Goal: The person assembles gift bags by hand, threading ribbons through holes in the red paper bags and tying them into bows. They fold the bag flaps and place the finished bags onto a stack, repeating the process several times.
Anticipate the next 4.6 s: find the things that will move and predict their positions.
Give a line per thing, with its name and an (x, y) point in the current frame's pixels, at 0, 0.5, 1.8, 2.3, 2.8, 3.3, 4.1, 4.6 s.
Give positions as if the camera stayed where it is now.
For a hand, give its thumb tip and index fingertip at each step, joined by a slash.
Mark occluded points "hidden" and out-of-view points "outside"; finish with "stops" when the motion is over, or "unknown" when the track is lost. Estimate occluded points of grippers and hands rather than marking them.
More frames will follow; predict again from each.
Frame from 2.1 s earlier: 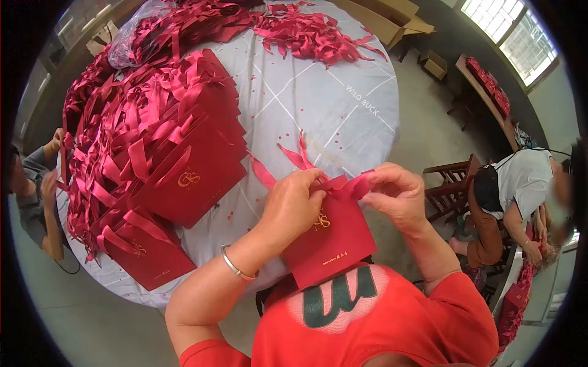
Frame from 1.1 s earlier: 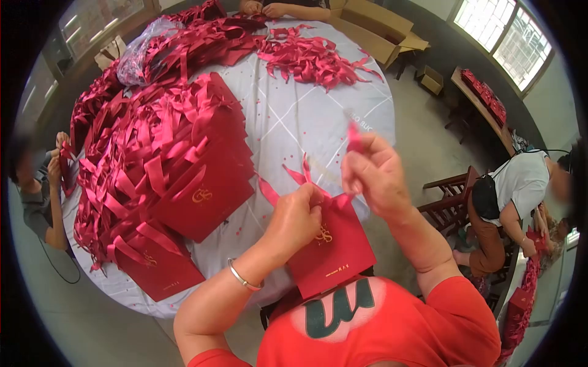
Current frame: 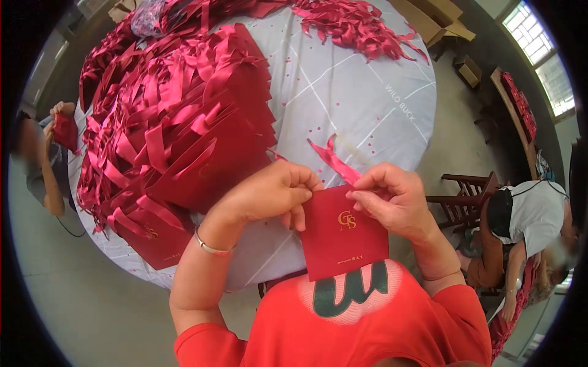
red paper gift bag with gold logo: (345, 231) (338, 233) (341, 248) (354, 236) (356, 235) (356, 238) (360, 238) (349, 235)
pink satin ribbon: (351, 178) (345, 176) (339, 171) (360, 210) (358, 224) (360, 230) (321, 193) (323, 199)
left hand: (311, 195)/(321, 197) (309, 197)/(316, 199) (314, 200)/(318, 210) (320, 207)/(318, 201) (325, 217)/(325, 204) (320, 222)/(320, 205) (332, 228)/(332, 221) (320, 219)/(315, 203)
right hand: (355, 195)/(357, 186) (337, 209)/(341, 202) (330, 207)/(332, 204) (335, 194)/(323, 193) (325, 209)/(311, 203) (326, 212)/(310, 205) (316, 146)/(312, 125) (324, 123)/(328, 113)

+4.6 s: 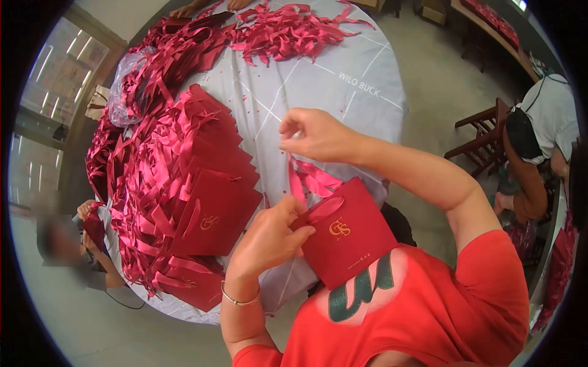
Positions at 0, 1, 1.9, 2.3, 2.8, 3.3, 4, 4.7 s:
red paper gift bag with gold logo: (343, 234) (344, 238) (356, 244) (349, 252) (334, 219) (332, 212) (336, 202) (340, 206)
pink satin ribbon: (312, 209) (326, 211) (333, 218) (318, 236) (315, 191) (301, 179) (322, 180) (325, 178)
left hand: (309, 229)/(301, 217) (268, 187)/(270, 178) (305, 199)/(312, 199) (261, 189)/(265, 184) (264, 185)/(266, 176) (294, 192)/(292, 183) (291, 191)/(287, 180) (298, 198)/(294, 188)
right hand: (283, 145)/(285, 133) (354, 199)/(349, 186) (361, 201)/(352, 187) (351, 211)/(341, 196) (350, 171)/(347, 153) (318, 188)/(312, 172) (343, 138)/(346, 138) (324, 135)/(335, 143)

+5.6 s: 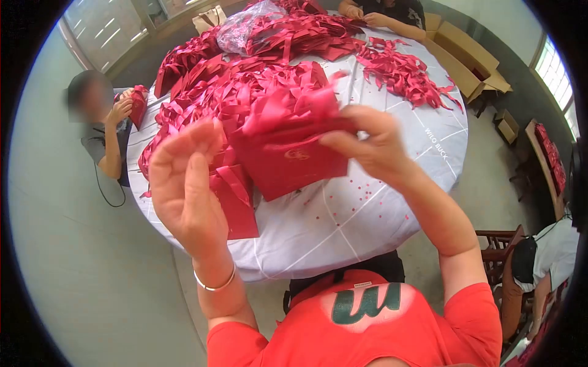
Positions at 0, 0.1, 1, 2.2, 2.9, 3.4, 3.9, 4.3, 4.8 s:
red paper gift bag with gold logo: (294, 158) (285, 175) stops
pink satin ribbon: (292, 143) (280, 163) stops
bunch of flat red paper bags: hidden hidden hidden (321, 41) (314, 37) (334, 7) (368, 54) (379, 129) (385, 121)
red paper gift bag with gold logo: hidden hidden hidden hidden hidden outside (380, 61) (398, 154) (398, 158)
pink satin ribbon: hidden hidden hidden hidden hidden (331, 25) (386, 69) (400, 147) (388, 166)
left hand: (195, 153)/(186, 128) (212, 183)/(209, 170) (346, 187)/(344, 181) (356, 201)/(353, 200) (355, 199)/(354, 197) (354, 195)/(351, 195) (350, 198)/(352, 192) stops
right hand: (323, 140)/(326, 123) (306, 159)/(316, 134) (399, 107)/(400, 107) (301, 26)/(306, 37) (305, 22)/(306, 24) (343, 8)/(356, 8) (401, 63)/(400, 66) (419, 126)/(421, 123) (398, 171)/(404, 148)

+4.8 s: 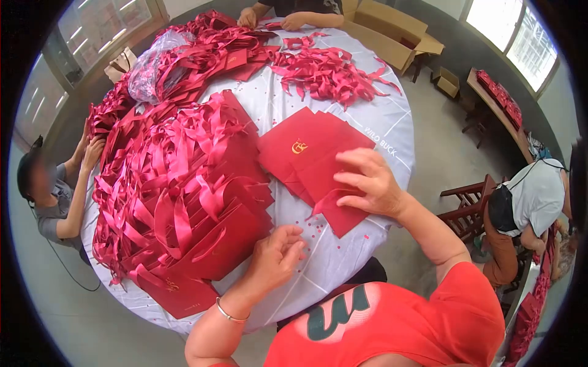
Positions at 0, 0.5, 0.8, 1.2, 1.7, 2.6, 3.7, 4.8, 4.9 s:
red paper gift bag with gold logo: (338, 188) (342, 192) (348, 187) (321, 188) (309, 220) (329, 256) (323, 283) (317, 280) (317, 282)
pink satin ribbon: (329, 200) (339, 201) (335, 203) (331, 214) (378, 185) (343, 210) (328, 232) (371, 220) (372, 226)
left hand: (299, 245)/(298, 233) (309, 265)/(307, 249) (308, 246)/(305, 232) (292, 219)/(288, 209) (265, 229)/(249, 206) (303, 241)/(298, 227) (323, 255)/(317, 246) (310, 243)/(315, 239) (313, 250)/(320, 246)
right hand: (342, 201)/(342, 177) (344, 184)/(352, 178) (344, 192)/(353, 188) (333, 201)/(339, 197) (364, 155)/(356, 151) (350, 219)/(354, 209) (335, 238)/(332, 231) (349, 222)/(349, 217) (350, 230)/(350, 225)

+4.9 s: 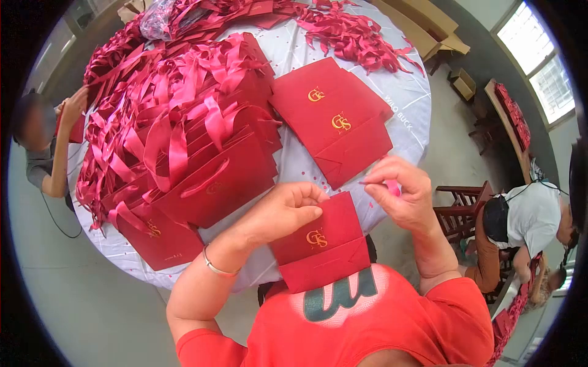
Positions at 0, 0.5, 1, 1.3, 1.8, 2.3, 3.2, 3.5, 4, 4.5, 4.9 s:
red paper gift bag with gold logo: (320, 242) (320, 248) (320, 251) (319, 252) (319, 252) (320, 253) (324, 258) (334, 259) (342, 255) (343, 253) (347, 255)
pink satin ribbon: (392, 187) (387, 173) (386, 173) (385, 174) (385, 182) (385, 183) (358, 231) (374, 235) (343, 214) stops
left hand: (321, 204)/(328, 203) (320, 212)/(330, 212) (320, 214)/(334, 218) (315, 215)/(324, 223) (320, 219)/(337, 216) (321, 221)/(337, 218) (329, 226)/(321, 216) (338, 236)/(330, 227) (336, 231)/(327, 220) (337, 228)/(327, 221) (343, 232)/(334, 226)
right hand: (366, 188)/(369, 181) (350, 210)/(350, 205) (353, 209)/(353, 205) (349, 213)/(350, 206) (346, 233)/(350, 229) (344, 221)/(354, 222) (339, 205)/(335, 203) (340, 221)/(327, 222) (327, 164)/(327, 155) (336, 153)/(339, 147) (336, 162)/(340, 158)

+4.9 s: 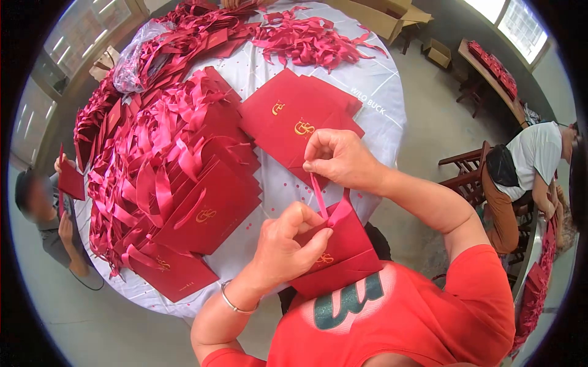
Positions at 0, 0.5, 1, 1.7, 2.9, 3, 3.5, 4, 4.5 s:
red paper gift bag with gold logo: (334, 251) (332, 251) (338, 249) (325, 252) (336, 250) (337, 251) (332, 256) (332, 259) (333, 264)
pink satin ribbon: (331, 213) (350, 214) (365, 213) (343, 212) (330, 210) (330, 210) (322, 217) (324, 219) (328, 215)
left hand: (326, 230)/(314, 226) (322, 218)/(315, 212) (325, 228)/(320, 218) (305, 221)/(308, 204) (304, 239)/(314, 235) (305, 238)/(315, 234) (306, 240)/(317, 241) (311, 236)/(322, 234) (312, 237)/(323, 233)
right hand: (308, 166)/(310, 161) (344, 190)/(331, 175) (386, 201)/(372, 184) (364, 191)/(365, 187) (347, 209)/(346, 205) (347, 208)/(344, 204) (335, 232)/(333, 226) (330, 239)/(329, 237) (329, 238)/(330, 237)

